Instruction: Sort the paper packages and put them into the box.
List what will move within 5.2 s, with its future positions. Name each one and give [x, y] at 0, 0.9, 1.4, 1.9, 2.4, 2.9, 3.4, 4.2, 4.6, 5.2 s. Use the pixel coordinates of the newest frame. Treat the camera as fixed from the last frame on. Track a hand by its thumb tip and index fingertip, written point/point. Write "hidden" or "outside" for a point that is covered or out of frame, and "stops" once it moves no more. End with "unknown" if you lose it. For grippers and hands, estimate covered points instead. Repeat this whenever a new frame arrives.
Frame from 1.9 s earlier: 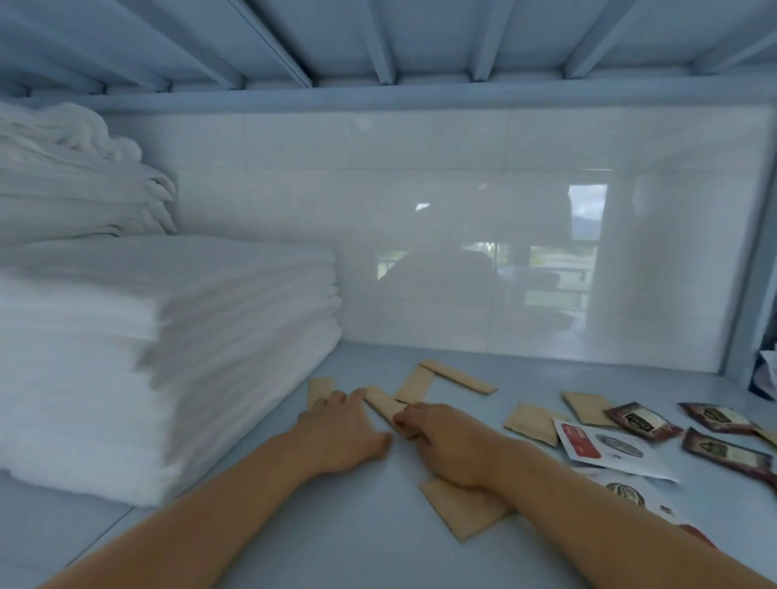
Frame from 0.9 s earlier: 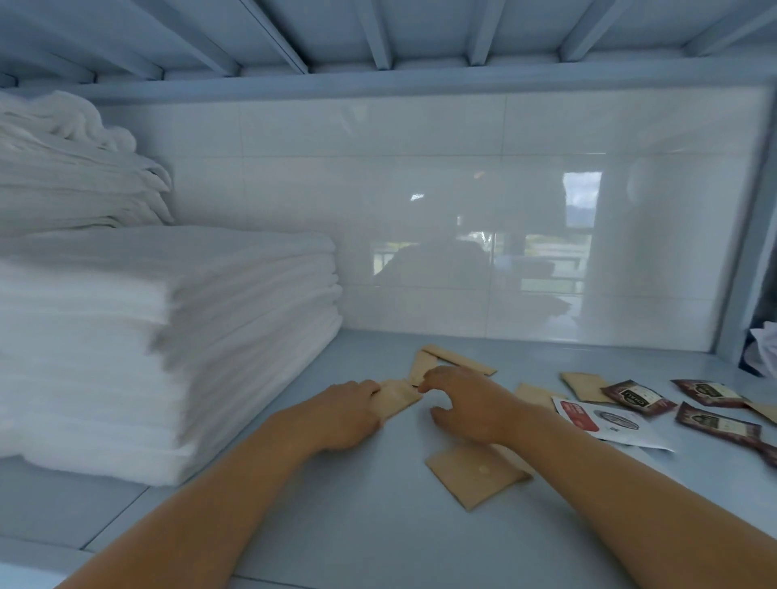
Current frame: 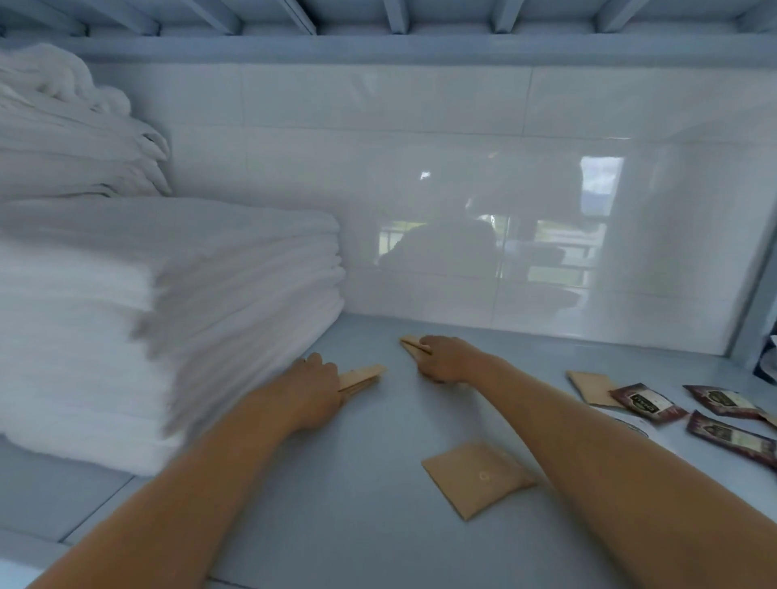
stack of brown paper packets: [358, 380] [454, 395] [474, 402] [456, 399] [426, 390] [426, 364] [484, 375] [572, 400] [588, 400] [535, 383]
narrow brown paper packet: [414, 352] [474, 426] hidden hidden hidden hidden hidden hidden hidden hidden
narrow brown paper packet: [414, 342] [473, 416] hidden hidden hidden hidden hidden hidden hidden hidden
small square brown packet: [558, 416] [558, 416] [558, 416] [558, 416] [558, 416] [558, 416] [538, 429] hidden hidden hidden
small square brown packet: [595, 389] [595, 389] [592, 388] [541, 383] [501, 394] [490, 397] [491, 400] hidden hidden hidden
flat tan paper packet: outside outside outside outside outside outside outside outside outside [680, 398]
left hand: [343, 389]/[326, 377] [454, 417]/[431, 393] [460, 414]/[440, 397] [449, 411]/[429, 402] [418, 405]/[400, 393] [399, 385]/[398, 376] [494, 422]/[472, 372] [566, 422]/[542, 404] [580, 421]/[559, 408] [520, 410]/[507, 391]
right hand: [423, 366]/[424, 343] [545, 417]/[515, 410] [577, 402]/[588, 373] [533, 398]/[543, 376] [498, 425]/[496, 379] [512, 427]/[510, 378] [541, 431]/[523, 361] [766, 419]/outside [776, 434]/outside [668, 402]/[631, 370]

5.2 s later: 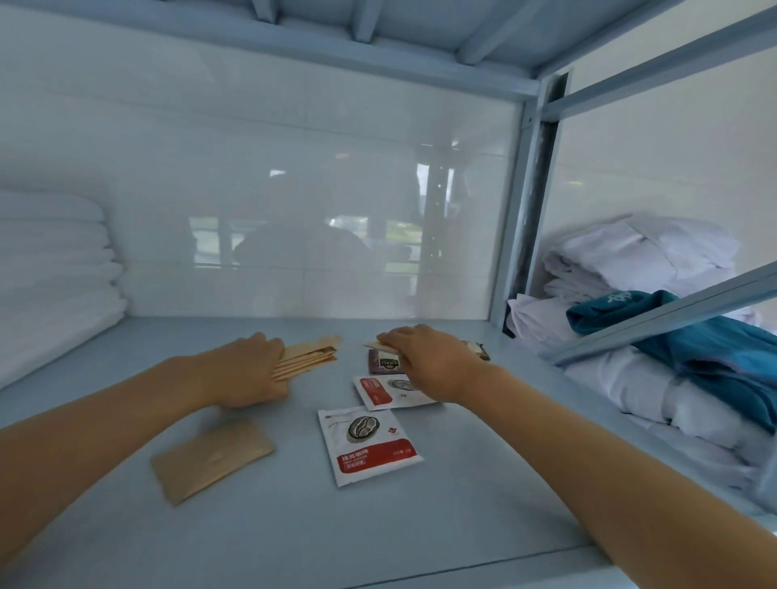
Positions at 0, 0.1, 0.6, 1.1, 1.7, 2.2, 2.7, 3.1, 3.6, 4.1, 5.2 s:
stack of brown paper packets: [303, 358] [277, 354] [191, 376] [230, 389] [277, 411] [315, 381] [318, 387] stops
flat tan paper packet: [381, 347] [339, 359] [189, 450] [213, 440] hidden hidden hidden hidden hidden hidden hidden
dark red tea sachet: [454, 376] [454, 376] [454, 376] [454, 376] [454, 376] [454, 376] [446, 378] [479, 373] [493, 388] [450, 341] [390, 355]
left hand: [289, 386]/[277, 370] [261, 383]/[246, 369] [174, 411]/[160, 395] [217, 426]/[208, 407] [280, 447]/[282, 396] [316, 411]/[313, 369] [314, 414]/[313, 373] [313, 414]/[312, 376] [314, 415]/[311, 379] [314, 416]/[311, 385] [314, 417]/[310, 387]
right hand: [404, 356]/[382, 334] [365, 364]/[338, 345] [221, 460]/[206, 427] [310, 402]/[310, 392] [379, 420]/[382, 364] [415, 397]/[407, 352] [444, 388]/[447, 363] [502, 367]/[489, 369] [512, 395]/[498, 392] [458, 350]/[449, 334] [411, 359]/[377, 349]

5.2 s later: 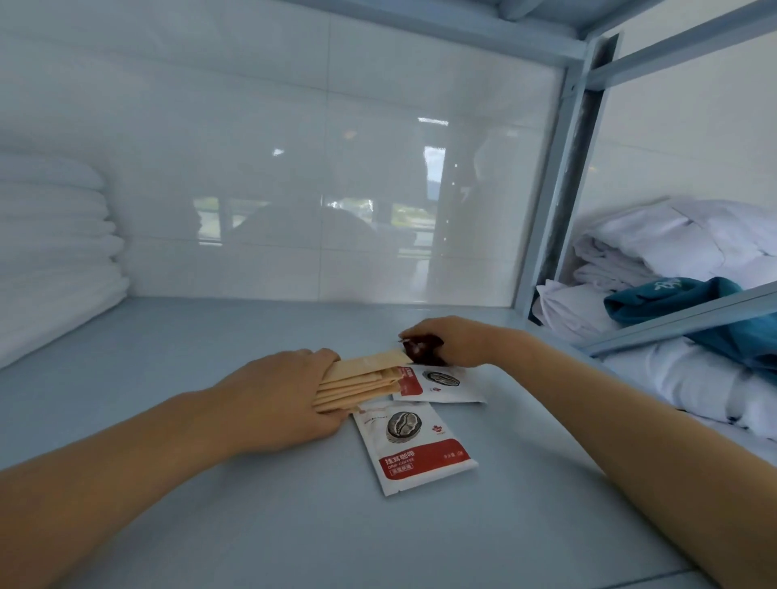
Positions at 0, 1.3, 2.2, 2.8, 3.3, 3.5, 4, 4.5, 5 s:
stack of brown paper packets: [357, 381] [354, 380] [355, 378] [326, 363] [351, 374] [372, 388] [506, 450] outside hidden
white and red coffee packet: [435, 384] [435, 381] [416, 367] [364, 414] [394, 427] [435, 458] outside hidden hidden
white and red coffee packet: [413, 442] [413, 442] [413, 442] [374, 446] [400, 433] [441, 459] outside outside hidden
dark red tea sachet: [420, 344] [422, 345] [416, 352] [376, 397] [405, 407] [447, 431] [709, 556] outside hidden
left hand: [350, 412]/[342, 378] [348, 412]/[339, 380] [349, 410]/[336, 381] [316, 390]/[292, 367] [339, 408]/[316, 379] [358, 420]/[336, 390] [475, 488]/[477, 417] outside unknown
right hand: [444, 348]/[405, 336] [436, 356]/[407, 344] [432, 370]/[406, 347] [344, 448]/[374, 381] [433, 441]/[397, 389] [469, 467]/[443, 413] outside/[686, 500] unknown

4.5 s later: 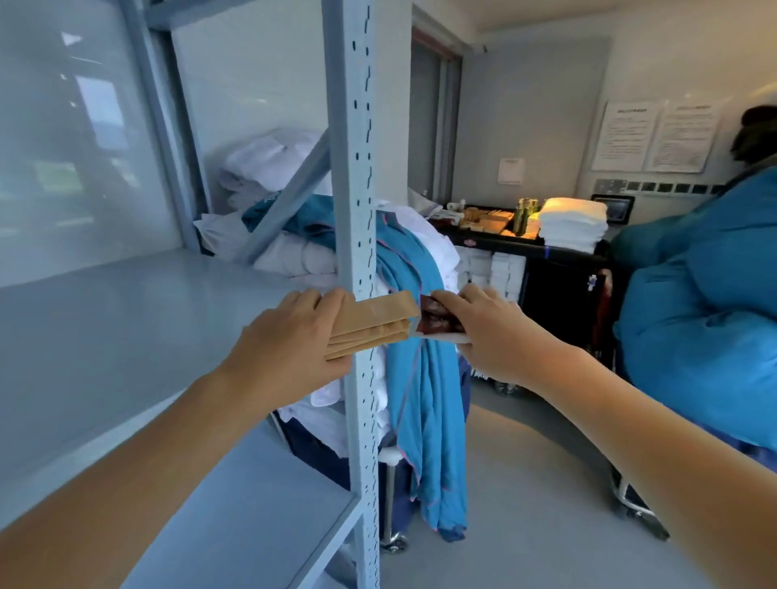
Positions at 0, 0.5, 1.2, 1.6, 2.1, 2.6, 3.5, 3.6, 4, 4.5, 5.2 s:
stack of brown paper packets: [368, 323] [583, 325] [587, 296] [565, 272] [566, 262] [558, 246] [498, 235] [492, 234] [477, 228] [473, 220] [461, 226]
white and red coffee packet: [442, 334] [650, 333] [638, 296] [607, 271] [602, 253] [590, 240] [521, 225] [515, 223] [498, 217] [488, 208] [473, 207]
white and red coffee packet: [443, 339] [651, 337] [639, 301] [608, 276] [603, 255] [593, 240] [523, 225] [516, 223] [500, 217] [491, 207] [474, 206]
dark red tea sachet: [438, 316] [638, 316] [633, 288] [606, 266] [600, 249] [588, 236] [519, 224] [513, 222] [497, 216] [487, 206] [472, 206]
left hand: [345, 357]/[342, 307] [571, 340]/[570, 297] [572, 302]/[580, 273] [555, 276]/[559, 254] [561, 263]/[563, 247] [556, 249]/[555, 234] [496, 238]/[494, 224] [490, 236]/[487, 223] [477, 231]/[473, 218] [475, 222]/[471, 210] [461, 224]/[458, 220]
right hand: [455, 333]/[434, 286] [654, 337]/[639, 288] [650, 302]/[634, 271] [618, 277]/[609, 252] [612, 259]/[602, 237] [597, 244]/[588, 225] [526, 228]/[518, 215] [520, 226]/[511, 213] [502, 221]/[494, 209] [491, 210]/[486, 200] [475, 211]/[471, 203]

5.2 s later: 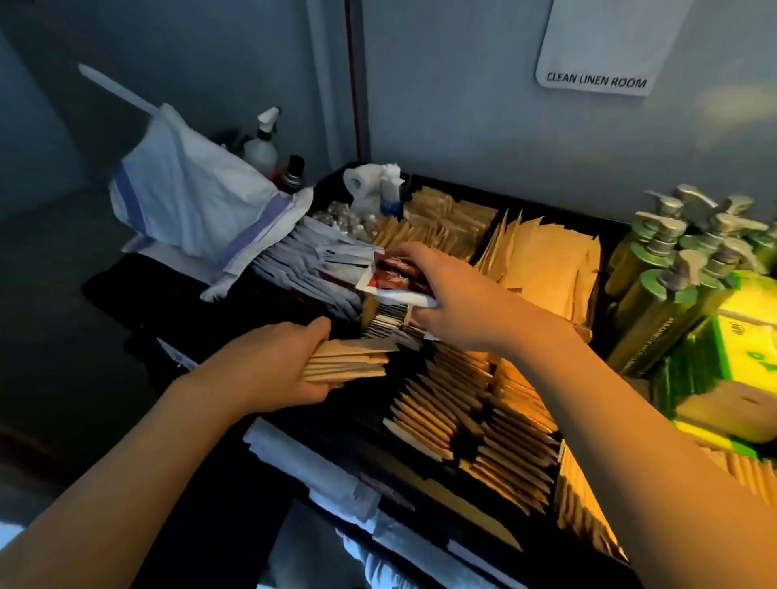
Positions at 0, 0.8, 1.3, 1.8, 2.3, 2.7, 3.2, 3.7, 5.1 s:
stack of brown paper packets: [346, 361] [340, 385] [364, 385] [352, 386] stops
white and red coffee packet: [396, 291] [349, 344] [347, 332] [356, 337] stops
white and red coffee packet: [401, 298] [361, 354] [377, 364] stops
dark red tea sachet: [396, 274] hidden hidden hidden [383, 330] [319, 272] [270, 281] [273, 303] hidden
left hand: [330, 392]/[321, 357] [307, 386]/[319, 335] [327, 346]/[327, 340] [294, 340]/[310, 334] [306, 332]/[321, 329] [295, 287]/[304, 255] [259, 286]/[261, 280] [253, 336]/[265, 323] [259, 300]/[268, 294]
right hand: [410, 309]/[392, 249] [351, 352]/[348, 329] [356, 331]/[354, 330] [349, 348]/[363, 307] [389, 330]/[379, 324] [339, 269]/[334, 266] [281, 296]/[275, 284] [279, 321]/[287, 308] [306, 316]/[305, 308]

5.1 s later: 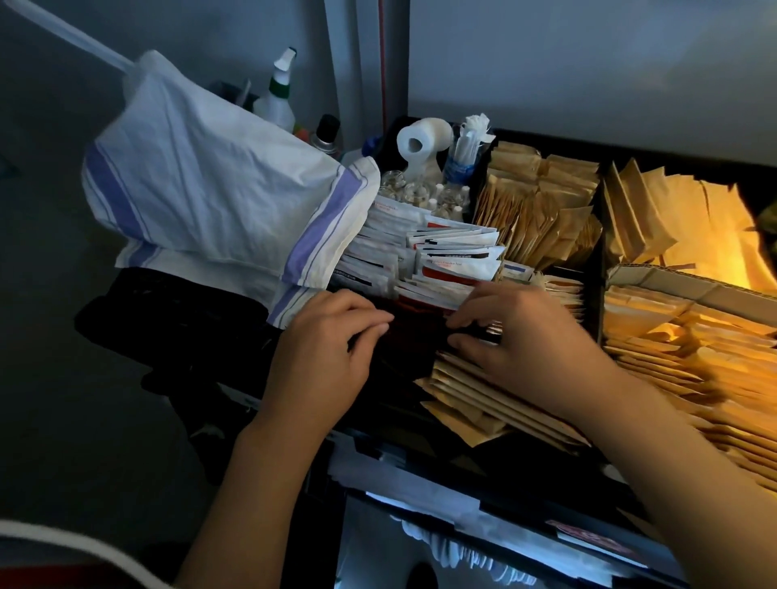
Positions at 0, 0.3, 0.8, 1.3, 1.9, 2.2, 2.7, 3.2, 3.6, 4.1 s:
dark red tea sachet: hidden hidden [563, 348] [556, 324] [417, 299] [396, 328] [401, 340] hidden hidden hidden
left hand: [380, 325]/[389, 315] [455, 324]/[464, 313] [544, 342]/[557, 326] [535, 305]/[541, 304] [386, 294]/[388, 292] [371, 328]/[376, 317] [386, 335]/[396, 331] [398, 329]/[407, 319] [489, 325]/[503, 311] [477, 307]/[491, 289]
right hand: [454, 339]/[446, 327] [534, 339]/[526, 326] [594, 359]/[579, 352] [588, 331]/[574, 317] [454, 306]/[443, 293] [426, 339]/[410, 331] [409, 348]/[399, 343] [474, 327]/[465, 319] [526, 348]/[518, 340] [546, 300]/[534, 295]

